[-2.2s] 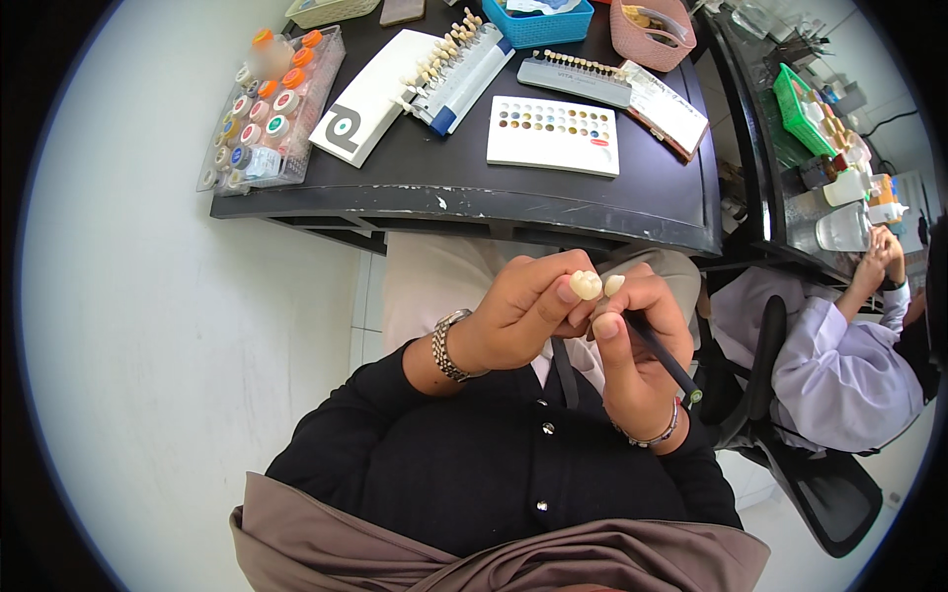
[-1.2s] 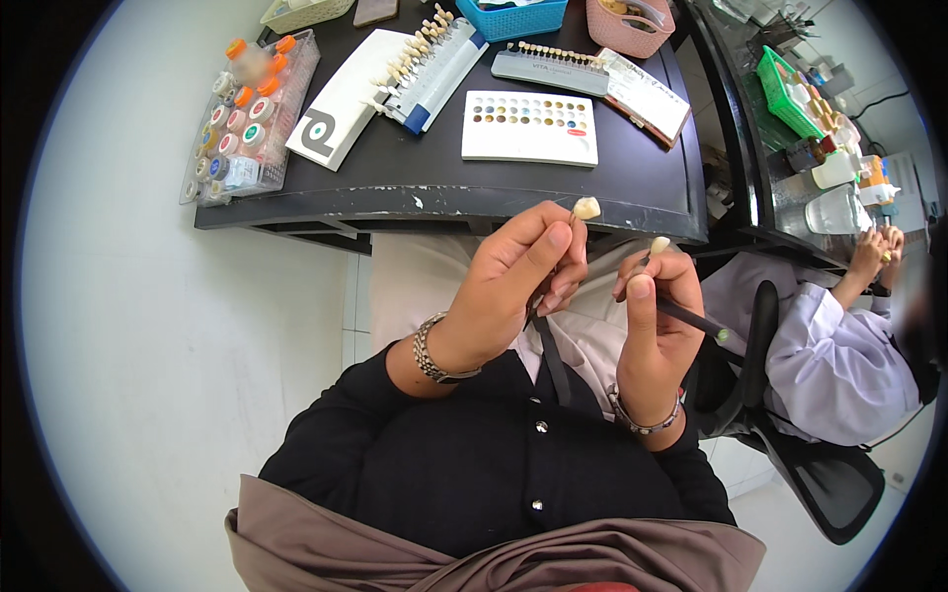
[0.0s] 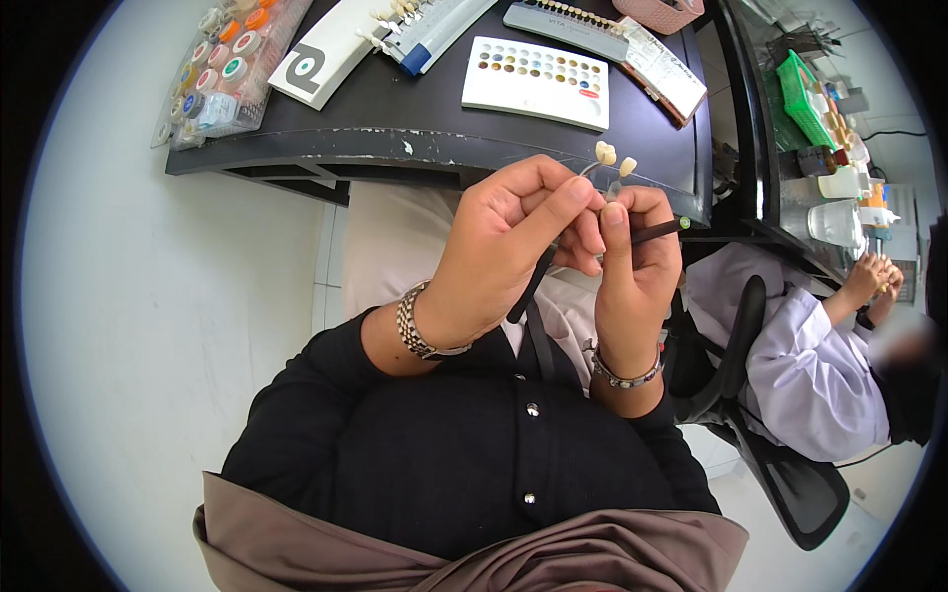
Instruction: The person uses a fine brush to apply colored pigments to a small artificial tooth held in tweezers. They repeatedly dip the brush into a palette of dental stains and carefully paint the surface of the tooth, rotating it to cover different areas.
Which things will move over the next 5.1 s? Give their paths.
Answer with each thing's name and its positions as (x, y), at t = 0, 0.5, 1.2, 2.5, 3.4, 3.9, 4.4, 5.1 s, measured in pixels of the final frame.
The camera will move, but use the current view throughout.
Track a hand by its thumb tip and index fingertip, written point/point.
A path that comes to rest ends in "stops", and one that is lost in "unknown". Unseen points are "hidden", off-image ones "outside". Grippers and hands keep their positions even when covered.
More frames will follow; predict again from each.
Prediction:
ivory artificial tooth crown: (604, 152) (610, 153) (611, 144) outside outside (579, 3) (585, 24) (584, 22)
curved metal tweezers: (552, 244) (559, 240) (569, 220) outside (556, 16) (556, 26) (561, 43) (563, 43)
fine black-handled brush: (640, 235) (648, 235) (653, 216) (666, 13) (660, 44) (668, 40) (674, 40) (674, 45)
single tooth shade tab: (621, 181) (623, 179) (636, 167) (657, 122) stops
left hand: (573, 186)/(593, 205) (580, 185)/(599, 208) (581, 169)/(599, 195) outside (554, 3)/(574, 24) (552, 18)/(566, 32) (559, 35)/(571, 49) (561, 35)/(576, 49)
right hand: (615, 211)/(615, 209) (615, 208)/(617, 208) (630, 191)/(632, 193) (686, 9)/(667, 11) (636, 49)/(643, 43) (682, 31)/(678, 33) (675, 35)/(688, 28) (655, 50)/(668, 37)

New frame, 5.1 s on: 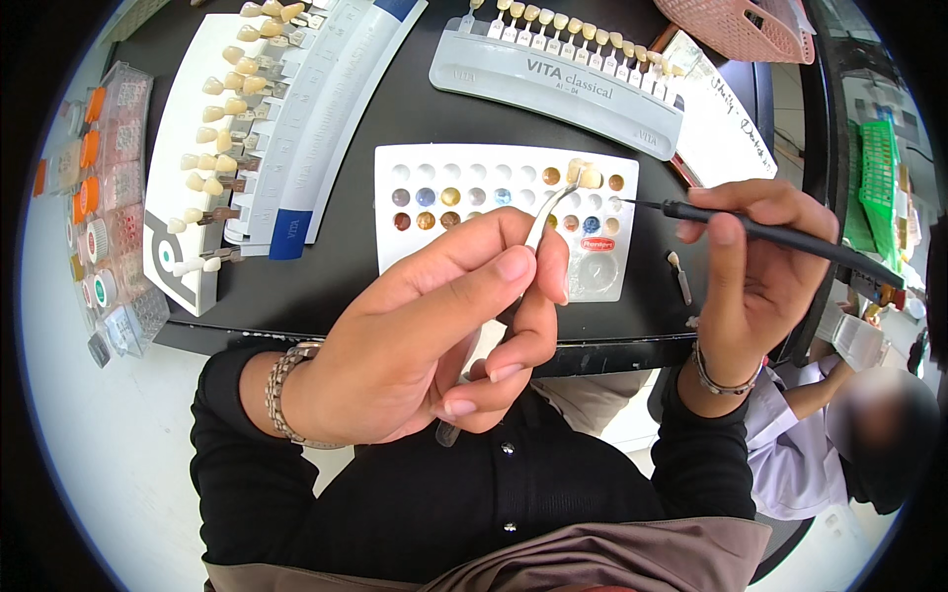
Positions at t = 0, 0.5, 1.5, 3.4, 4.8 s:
ivory artificial tooth crown: (585, 173) (631, 215) hidden hidden (715, 253)
curved metal tweezers: (515, 275) (565, 300) hidden hidden (662, 317)
fine black-handled brush: (763, 232) (777, 281) (793, 288) (799, 253) (806, 293)
left hand: (516, 244)/(542, 291) (565, 281)/(580, 324) unknown
right hand: (722, 220)/(762, 202) (811, 307)/(825, 273) (822, 314)/(835, 284) (771, 242)/(791, 226) (829, 316)/(844, 289)

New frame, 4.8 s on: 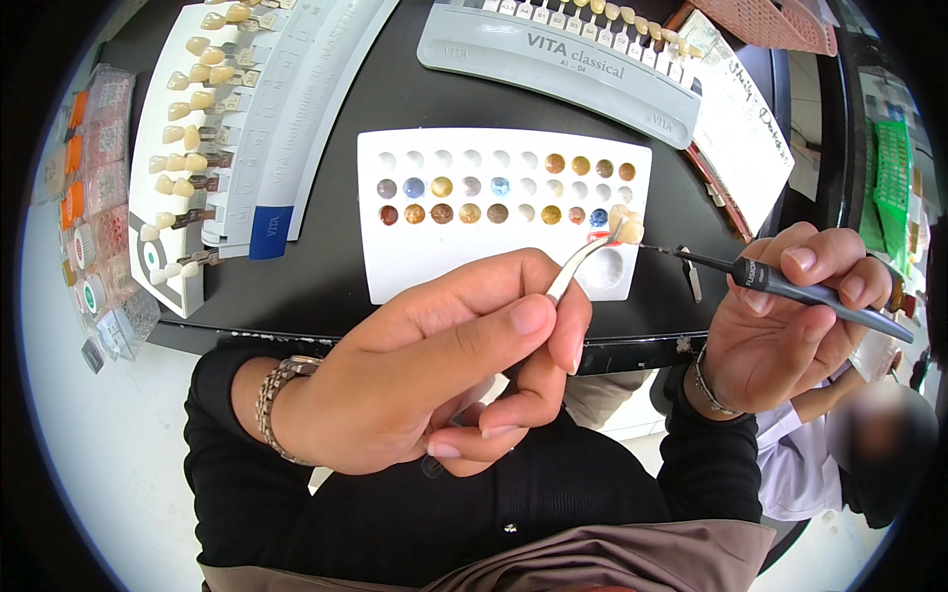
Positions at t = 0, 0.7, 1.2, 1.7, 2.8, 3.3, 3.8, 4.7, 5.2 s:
ivory artificial tooth crown: (627, 225) (626, 227) (618, 227) hidden (639, 248) (634, 257) (626, 263) (617, 285) (616, 273)
curved metal tweezers: (545, 308) (542, 309) (537, 309) hidden (550, 329) (544, 335) (535, 340) (530, 352) (535, 345)
fine black-handled brush: (785, 287) (785, 291) (778, 289) (774, 295) (787, 303) (782, 306) (777, 313) (761, 335) (766, 331)
right hand: (817, 322)/(843, 283) (823, 328)/(845, 291) (814, 336)/(834, 294) (809, 350)/(834, 305) (826, 345)/(848, 308) (827, 352)/(847, 314) (819, 366)/(844, 320) (789, 393)/(820, 350) (801, 378)/(829, 342)

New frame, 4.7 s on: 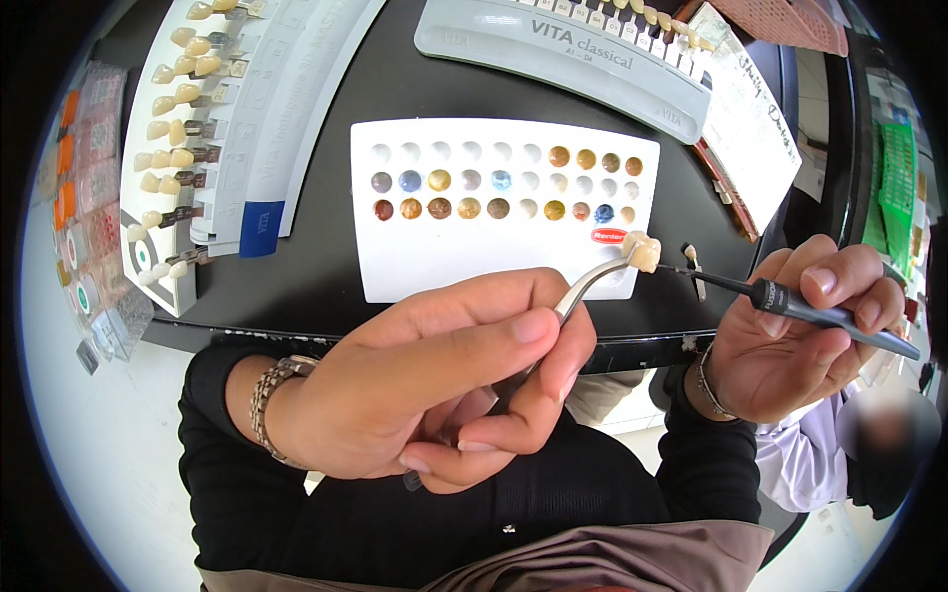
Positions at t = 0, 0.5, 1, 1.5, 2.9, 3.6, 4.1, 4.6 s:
ivory artificial tooth crown: (641, 252) (639, 238) (640, 239) (638, 240) (635, 231) (636, 232) (632, 232) (627, 232)
left hand: (529, 307)/(535, 385) (544, 305)/(551, 375) (538, 309)/(551, 381) (537, 309)/(552, 380) (536, 300)/(572, 373) (538, 301)/(569, 374) unknown
right hand: (827, 364)/(852, 318) (836, 348)/(859, 308) (833, 349)/(856, 311) (825, 356)/(849, 311) (824, 352)/(849, 314) (827, 353)/(847, 315) (824, 352)/(849, 319) (818, 342)/(845, 305)

